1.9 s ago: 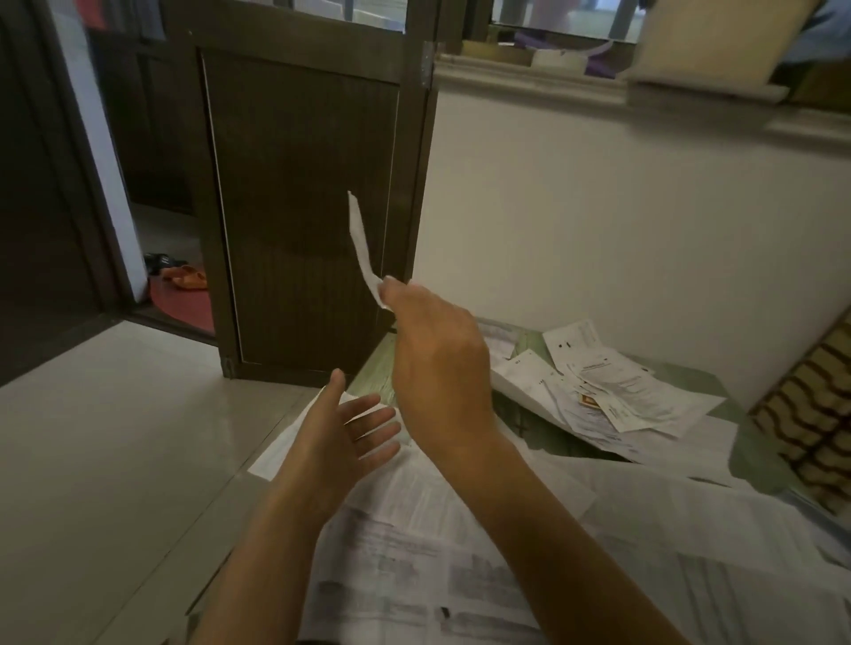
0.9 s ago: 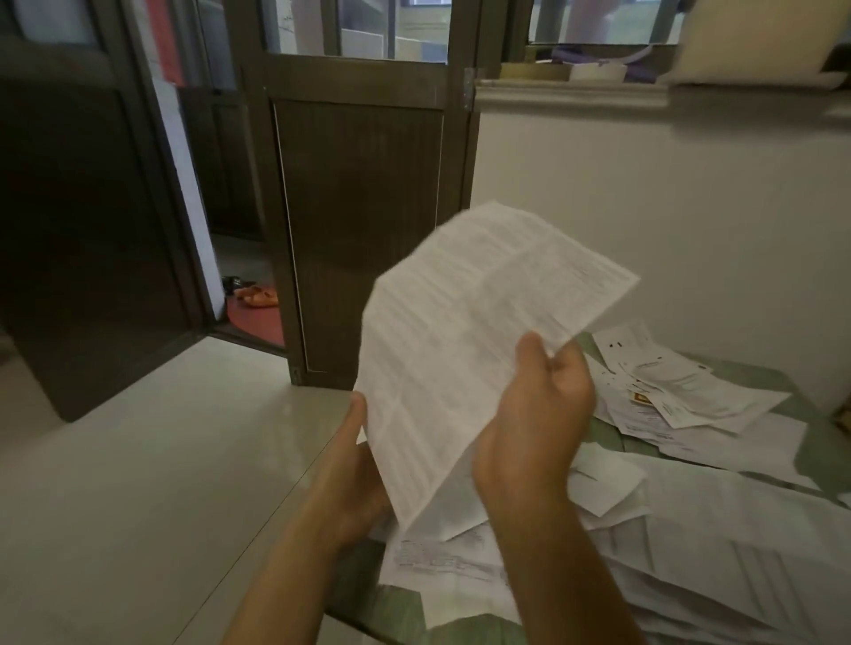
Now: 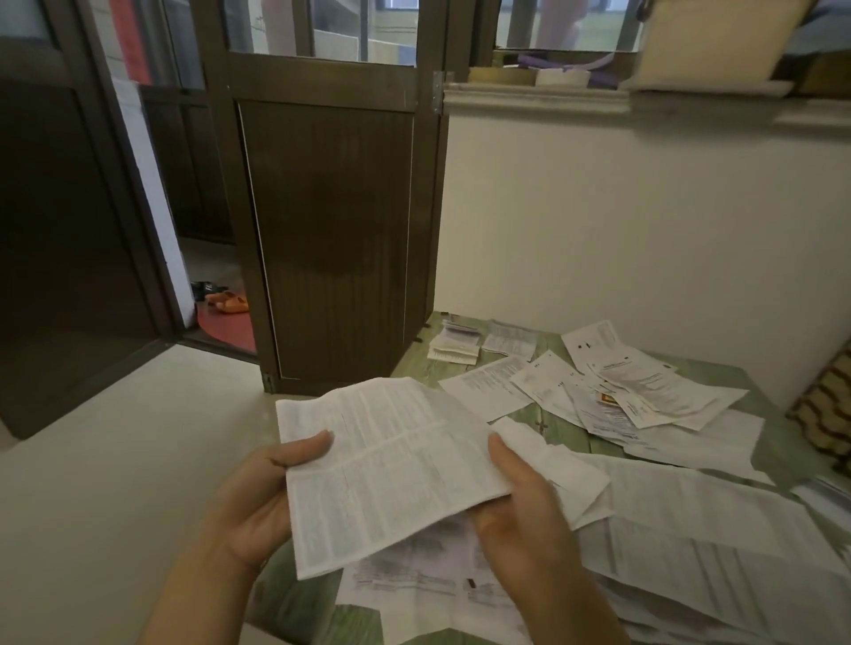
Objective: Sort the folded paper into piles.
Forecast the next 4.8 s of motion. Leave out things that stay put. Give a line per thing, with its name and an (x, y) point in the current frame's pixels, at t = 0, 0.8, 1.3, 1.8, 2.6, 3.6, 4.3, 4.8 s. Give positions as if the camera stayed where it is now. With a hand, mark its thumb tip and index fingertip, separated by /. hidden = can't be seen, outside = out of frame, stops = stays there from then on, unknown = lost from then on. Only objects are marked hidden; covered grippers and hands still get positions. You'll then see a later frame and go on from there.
large white leaflet with dense print: (386, 465) (427, 437) (418, 432) (359, 462) (412, 461) (401, 414) (430, 474) (444, 471)
left hand: (344, 437)/(338, 420) (361, 429)/(364, 401) (352, 429)/(358, 375) (303, 381)/(382, 397) (386, 461)/(393, 444) (394, 414)/(433, 411) (420, 447)/(433, 461) (437, 450)/(435, 410)
right hand: (481, 436)/(476, 426) (556, 385)/(506, 369) (466, 437)/(485, 398) (384, 530)/(364, 450) (444, 453)/(437, 432) (405, 494)/(400, 428) (444, 457)/(433, 456) (447, 470)/(444, 422)

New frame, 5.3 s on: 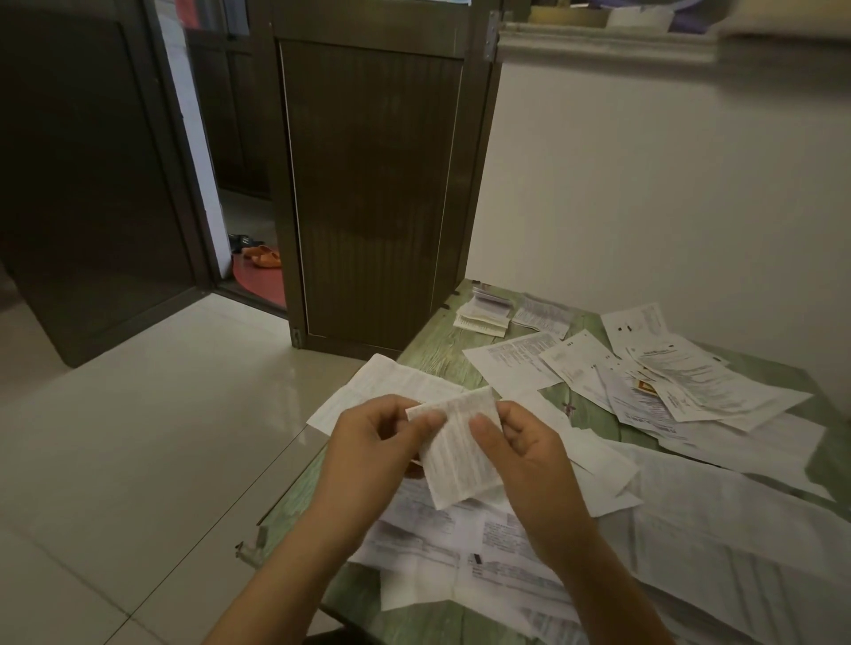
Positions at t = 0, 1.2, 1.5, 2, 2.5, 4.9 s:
large white leaflet with dense print: (456, 446) (479, 467) (478, 470) (435, 427) (456, 412) (479, 314)
left hand: (438, 406)/(440, 421) (462, 426)/(480, 439) (458, 414)/(475, 454) (382, 400)/(411, 420) (431, 412)/(447, 472) (453, 336)/(470, 336)
right hand: (472, 421)/(456, 413) (466, 415)/(480, 442) (497, 404)/(471, 436) (423, 448)/(410, 455) (438, 446)/(424, 452) (493, 324)/(502, 328)

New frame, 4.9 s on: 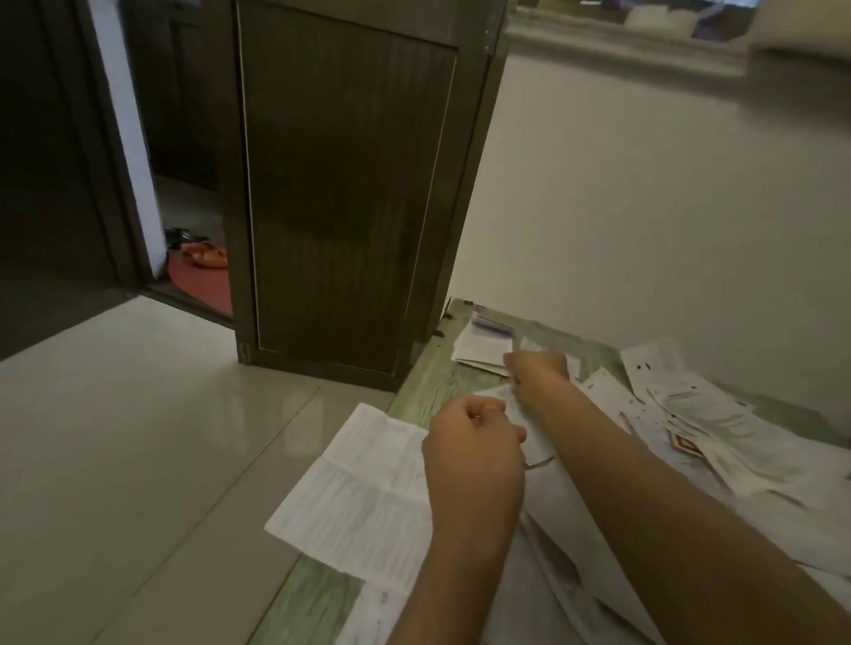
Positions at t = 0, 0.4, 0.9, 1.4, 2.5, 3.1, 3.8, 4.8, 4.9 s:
small white printed leaflet: (519, 410) (519, 410) (529, 401) (532, 399) (508, 461) (511, 496) (510, 539) (499, 484) (490, 474)
left hand: (485, 396)/(506, 395) (486, 406)/(511, 402) (488, 433)/(517, 428) (527, 381)/(540, 393) (478, 461)/(500, 460) (441, 437)/(480, 454) (473, 467)/(500, 495) (458, 488)/(462, 490) (448, 476)/(459, 482)
right hand: (501, 359)/(510, 363) (525, 370)/(532, 379) (519, 429)/(519, 423) (571, 372)/(557, 389) (533, 461)/(515, 447) (529, 495)/(541, 514) (500, 487)/(499, 495) (532, 462)/(521, 461) (525, 468)/(512, 474)

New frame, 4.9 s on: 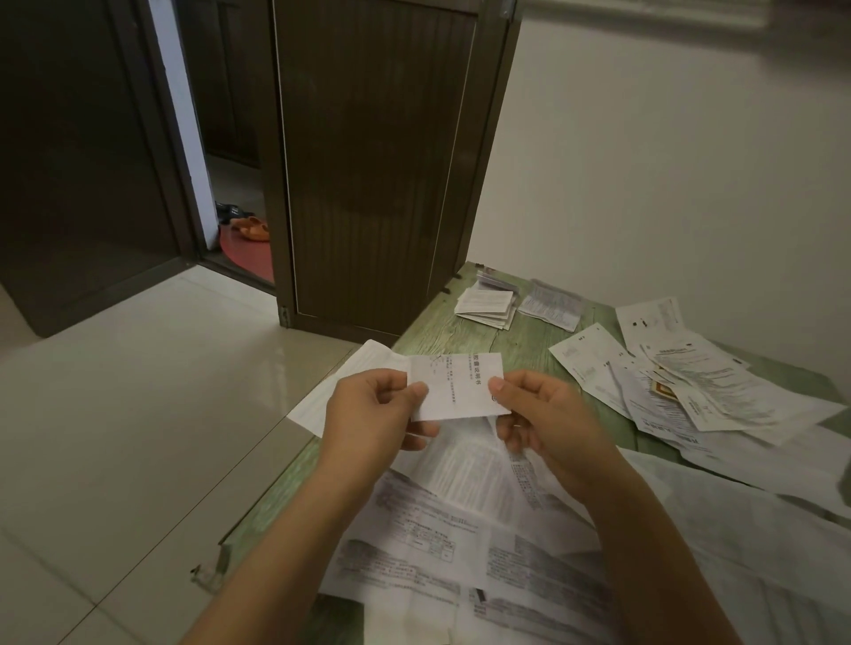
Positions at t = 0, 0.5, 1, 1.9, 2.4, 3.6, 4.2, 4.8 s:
small white printed leaflet: (456, 386) (488, 335) (456, 335) stops
yellow and red leaflet with white back: (564, 456) (564, 456) (564, 456) (576, 466) (550, 450) (480, 426) (517, 442) (487, 413)
left hand: (420, 383)/(428, 387) (402, 363)/(420, 354) (412, 355)/(429, 347) (451, 399)/(464, 402) (510, 378)/(535, 410) (472, 390)/(488, 386) (482, 401)/(496, 410) (440, 393)/(456, 393)
right hand: (487, 384)/(478, 391) (508, 358)/(508, 357) (510, 316)/(519, 337) (590, 420)/(600, 382) (570, 406)/(567, 385) (501, 415)/(492, 390) (502, 441)/(494, 434) (518, 430)/(512, 420)

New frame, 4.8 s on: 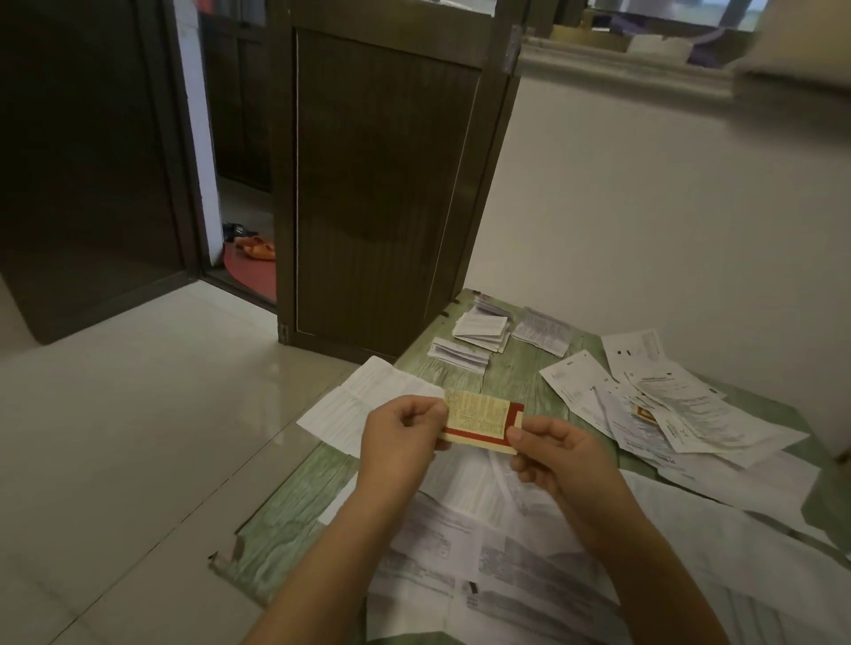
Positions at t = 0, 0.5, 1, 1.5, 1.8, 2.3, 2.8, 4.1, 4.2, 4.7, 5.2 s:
yellow and red leaflet with white back: (481, 420) (466, 344) stops
white leaflet with black text: (535, 503) (535, 503) (535, 503) (542, 497) (556, 450) (551, 431) (504, 467) (505, 462) (506, 460) (497, 459) (488, 434)
left hand: (440, 401)/(454, 402) (413, 367)/(425, 365) (414, 371)/(425, 373) (494, 449)/(488, 448) (513, 440)/(498, 423) (495, 435)/(516, 435) (488, 436)/(490, 437) (474, 430)/(495, 420) (472, 402)/(491, 421) (501, 425)/(509, 440) (470, 388)/(486, 393)
right hand: (509, 438)/(503, 428) (486, 353)/(486, 353) (510, 358)/(509, 356) (541, 474)/(576, 436) (581, 428)/(568, 426) (564, 440)/(552, 419) (555, 439)/(526, 435) (534, 472)/(529, 478) (539, 469)/(533, 480) (514, 446)/(507, 446) (516, 451)/(505, 447)

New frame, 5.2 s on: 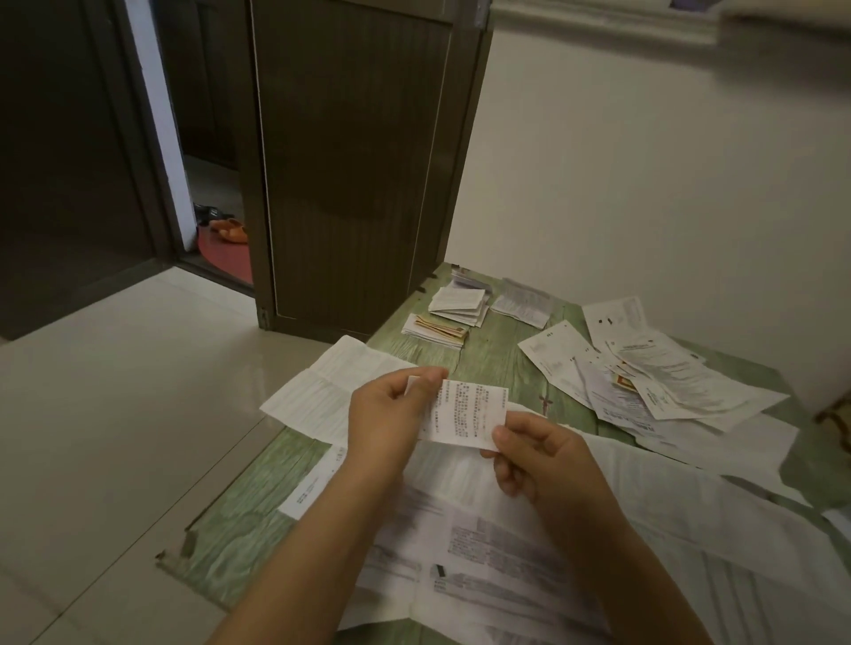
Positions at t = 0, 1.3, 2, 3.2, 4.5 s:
white leaflet with black text: (461, 412) (437, 324) stops
white leaflet with bold Chinese title: (612, 396) hidden (609, 381) (505, 411) (484, 416)
left hand: (438, 365)/(456, 370) (378, 374)/(391, 367) (494, 401)/(502, 402) (510, 416)/(524, 420) (460, 398)/(458, 395)
right hand: (490, 429)/(478, 425) (532, 335)/(530, 339) (608, 430)/(593, 431) (515, 394)/(508, 379) (517, 393)/(491, 407)

